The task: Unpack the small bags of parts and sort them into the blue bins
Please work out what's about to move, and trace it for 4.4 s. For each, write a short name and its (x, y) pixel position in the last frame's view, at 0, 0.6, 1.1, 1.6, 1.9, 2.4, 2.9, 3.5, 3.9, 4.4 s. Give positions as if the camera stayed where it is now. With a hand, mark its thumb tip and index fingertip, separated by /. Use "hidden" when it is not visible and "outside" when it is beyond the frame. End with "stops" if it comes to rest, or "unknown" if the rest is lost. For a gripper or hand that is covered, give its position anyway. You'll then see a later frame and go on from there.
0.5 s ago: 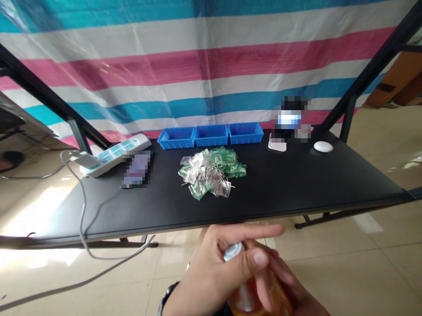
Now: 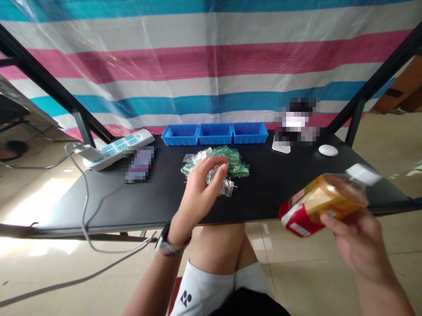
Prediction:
tea bottle with red and yellow label: (324, 203) (339, 163) stops
small green bag of parts: hidden (212, 146) (222, 127) (217, 140) (219, 142) (216, 136) (220, 136) (243, 131) stops
left hand: (229, 164)/(232, 162) (216, 143)/(214, 151) (220, 125)/(223, 129) (214, 140)/(215, 138) (216, 145)/(217, 136) (213, 140)/(212, 134) (213, 141)/(215, 134) (214, 154)/(219, 156) (214, 155)/(219, 157) (213, 151)/(227, 144)
right hand: (319, 211)/(323, 187) (312, 171)/(386, 155) (221, 127)/(224, 129) (226, 148)/(218, 133) (223, 141)/(222, 143) (224, 145)/(222, 129) (232, 139)/(224, 135) (227, 162)/(224, 154) (227, 161)/(221, 154) (220, 147)/(223, 139)

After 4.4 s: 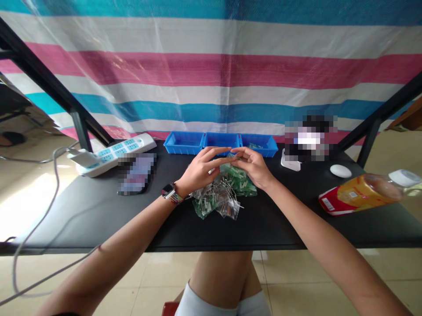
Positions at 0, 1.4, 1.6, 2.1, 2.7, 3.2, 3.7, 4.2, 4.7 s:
small green bag of parts: (228, 158) (225, 158) (246, 136) (254, 145) (254, 145) (254, 145) (254, 145) (254, 145) hidden
small green bag of parts: hidden hidden hidden hidden (241, 170) (232, 159) (226, 159) (227, 162) (234, 147)
left hand: (220, 166)/(236, 160) (224, 160)/(221, 158) (218, 155)/(218, 144) (215, 157)/(218, 151) (214, 158)/(219, 158) (226, 168)/(233, 153) (225, 161)/(218, 162) (223, 165)/(228, 162) (221, 157)/(221, 151)
right hand: (229, 163)/(232, 153) (229, 161)/(234, 160) (248, 142)/(251, 145) (260, 148)/(257, 145) (238, 175)/(239, 170) (233, 155)/(238, 157) (226, 162)/(228, 155) (232, 157)/(228, 149) (241, 149)/(244, 154)

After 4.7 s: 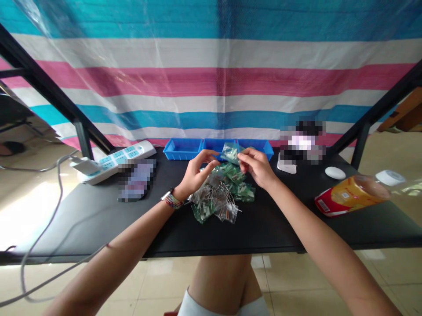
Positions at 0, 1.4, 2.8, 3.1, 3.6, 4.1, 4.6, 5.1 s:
small green bag of parts: (231, 153) (253, 151) (253, 151) hidden hidden hidden hidden hidden
small green bag of parts: hidden (231, 167) (222, 163) (230, 155) (242, 153) (254, 151) stops
small green bag of parts: hidden hidden hidden hidden (227, 172) (228, 170) (230, 166) (225, 163)
left hand: (218, 162)/(219, 157) (219, 169)/(225, 158) (220, 164)/(222, 162) (218, 162)/(218, 151) (221, 172)/(223, 174) (221, 174)/(224, 173) (222, 168)/(226, 163) (221, 163)/(222, 162)
right hand: (237, 155)/(241, 159) (239, 161)/(235, 160) (226, 167)/(225, 161) (233, 158)/(235, 158) (246, 157)/(244, 155) (237, 167)/(233, 170) (235, 155)/(233, 161) (229, 164)/(229, 163)

